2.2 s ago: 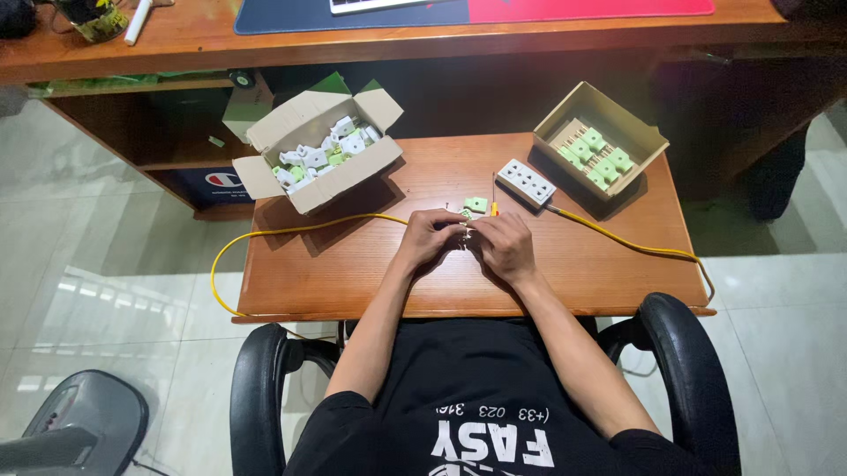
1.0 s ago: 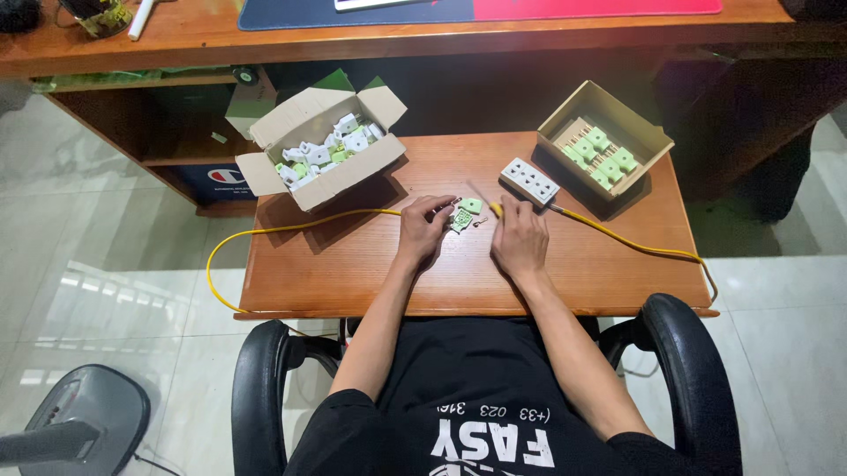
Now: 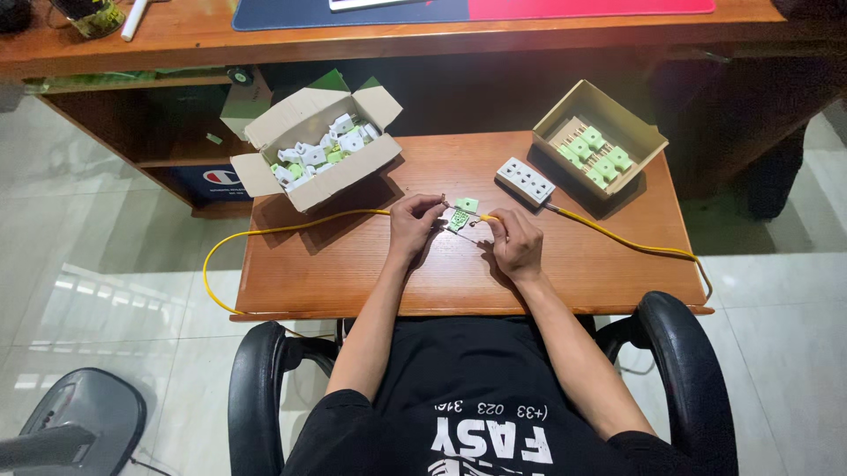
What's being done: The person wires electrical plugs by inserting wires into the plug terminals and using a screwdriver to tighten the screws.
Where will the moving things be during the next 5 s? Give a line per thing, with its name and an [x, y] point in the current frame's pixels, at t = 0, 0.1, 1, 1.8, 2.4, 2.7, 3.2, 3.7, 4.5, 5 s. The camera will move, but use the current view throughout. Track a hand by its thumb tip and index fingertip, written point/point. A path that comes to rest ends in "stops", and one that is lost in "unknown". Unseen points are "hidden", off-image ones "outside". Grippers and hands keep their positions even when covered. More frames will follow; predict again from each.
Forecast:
yellow and red screwdriver: [484, 218] [484, 218] [481, 222] [478, 223] [482, 224] [482, 225] [485, 225] [484, 225] [510, 206] [505, 205]
right hand: [486, 219]/[489, 216] [486, 217]/[490, 215] [481, 230]/[477, 217] [486, 225]/[482, 221] [492, 222]/[485, 210] [492, 223]/[483, 212] [486, 227]/[487, 204] [491, 222]/[486, 209] [510, 207]/[511, 198] [505, 218]/[504, 205]

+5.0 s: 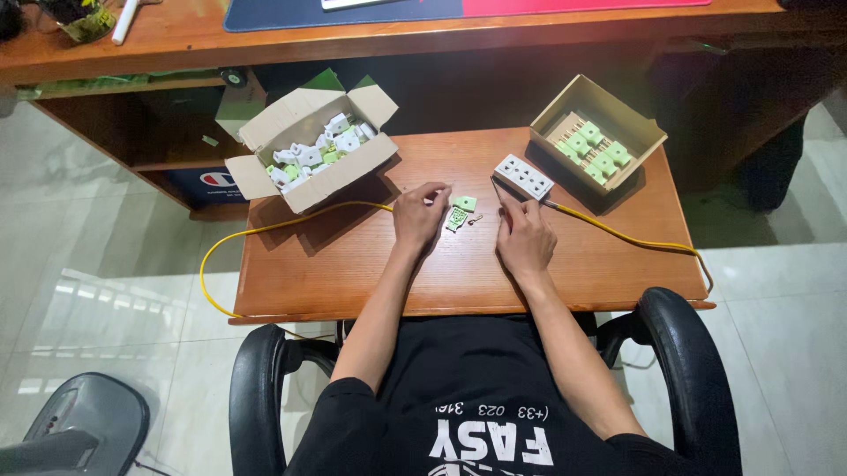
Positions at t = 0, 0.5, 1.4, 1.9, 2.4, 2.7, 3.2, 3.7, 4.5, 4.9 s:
yellow and red screwdriver: [503, 202] [502, 204] [501, 206] [501, 206] [501, 206] [501, 206] [501, 206] [501, 206] [500, 211] [494, 219]
yellow cable: [296, 221] [295, 220] [301, 239] [304, 237] [303, 238] [302, 236] [288, 224] stops
left hand: [449, 190]/[450, 185] [440, 199]/[439, 172] [463, 236]/[462, 210] [462, 231]/[455, 207] [463, 232]/[466, 224] [463, 235]/[468, 226] [424, 196]/[422, 181] [468, 238]/[468, 217] [470, 224]/[463, 213] [462, 215]/[458, 205]
right hand: [503, 216]/[502, 202] [501, 219]/[502, 204] [469, 231]/[469, 231] [468, 229]/[471, 215] [468, 229]/[467, 226] [469, 229]/[470, 229] [481, 224]/[477, 215] [473, 225]/[478, 224] [497, 219]/[501, 201] [502, 213]/[494, 209]

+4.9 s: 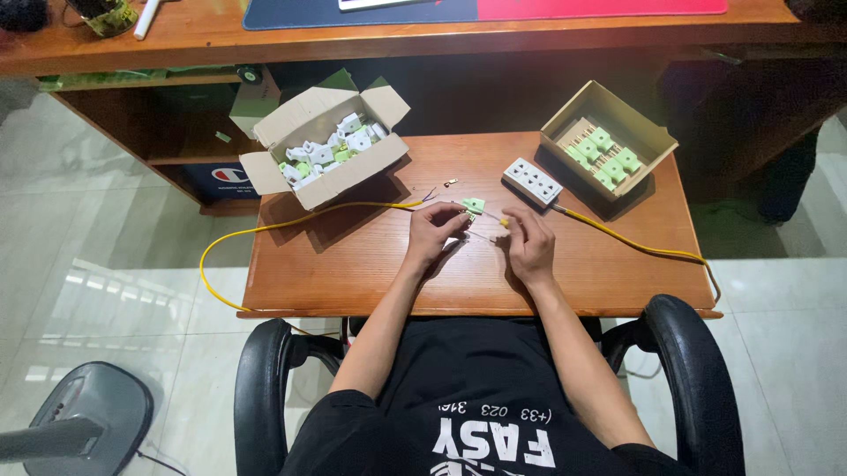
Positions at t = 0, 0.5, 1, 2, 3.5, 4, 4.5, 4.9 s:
right hand: [510, 216]/[502, 212] [509, 217]/[504, 223] [509, 216]/[505, 220] [520, 216]/[518, 219] [516, 213]/[524, 221] [513, 216]/[526, 225] [512, 215]/[526, 221] [512, 217]/[524, 214]

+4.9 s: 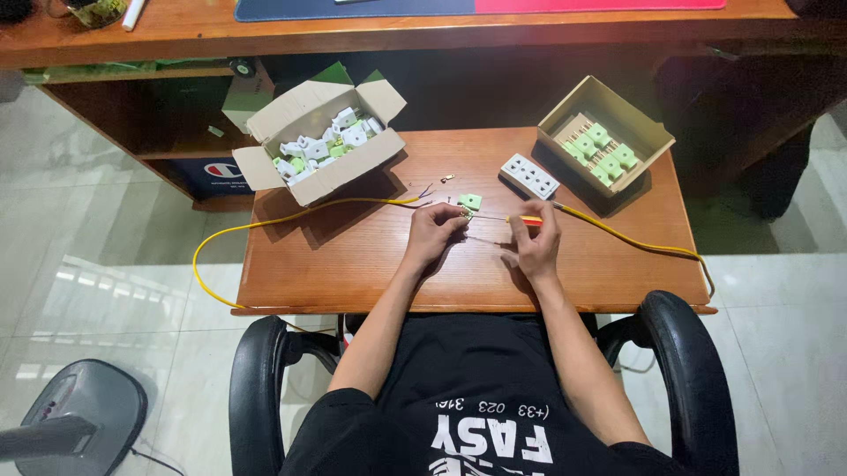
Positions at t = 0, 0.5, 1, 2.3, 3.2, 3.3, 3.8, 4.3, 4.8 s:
yellow and red screwdriver: [512, 219] [512, 223] [534, 212] [531, 213] [504, 225] stops
brass plug pin: [446, 178] [446, 178] [446, 178] hidden [460, 226] [460, 226] [464, 227] stops
left hand: [473, 224]/[472, 213] [472, 223]/[471, 213] [474, 227]/[478, 216] [451, 197]/[461, 187] [465, 222]/[460, 213] [462, 220]/[455, 210] [468, 230]/[459, 210] stops
right hand: [509, 214]/[520, 210] [508, 211]/[521, 220] [541, 206]/[546, 200] [534, 206]/[538, 202] [498, 221]/[503, 216] [503, 221]/[507, 217] [509, 220]/[512, 221] [516, 217]/[521, 216] [515, 218]/[520, 218]

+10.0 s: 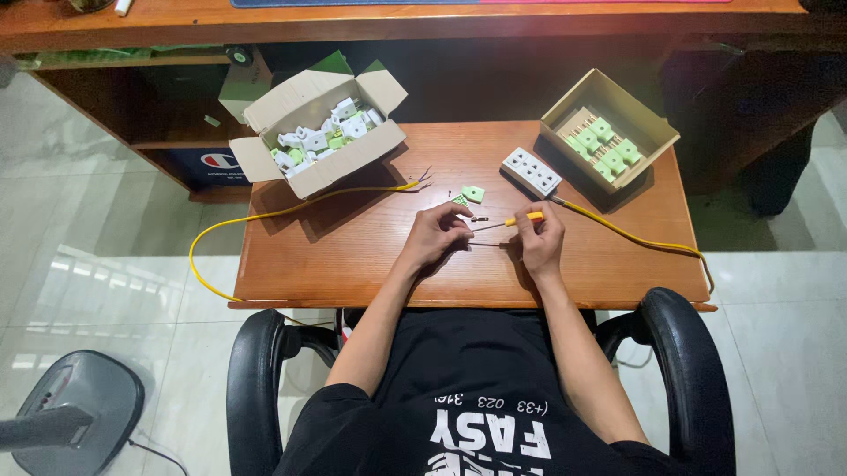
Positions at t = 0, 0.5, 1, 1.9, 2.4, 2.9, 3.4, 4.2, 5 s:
yellow and red screwdriver: [511, 221] [511, 221] [512, 207] [495, 189] [495, 189] [495, 189] [495, 189] [495, 189] hidden
brass plug pin: [470, 231] [470, 231] [463, 216] [469, 223] [466, 212] [465, 202] [470, 200] hidden hidden
left hand: [475, 238]/[476, 216] [475, 238]/[476, 216] [467, 221]/[459, 202] [474, 234]/[468, 209] [460, 214]/[455, 197] [459, 218]/[464, 202] [457, 208]/[464, 200] [455, 202]/[457, 174] [434, 191]/[444, 172]
right hand: [520, 208]/[520, 211] [518, 211]/[517, 208] [502, 213]/[504, 198] [472, 228]/[470, 225] [482, 208]/[482, 208] [475, 208]/[467, 207] [479, 206]/[471, 198] [477, 197]/[471, 196] [486, 188]/[474, 178]

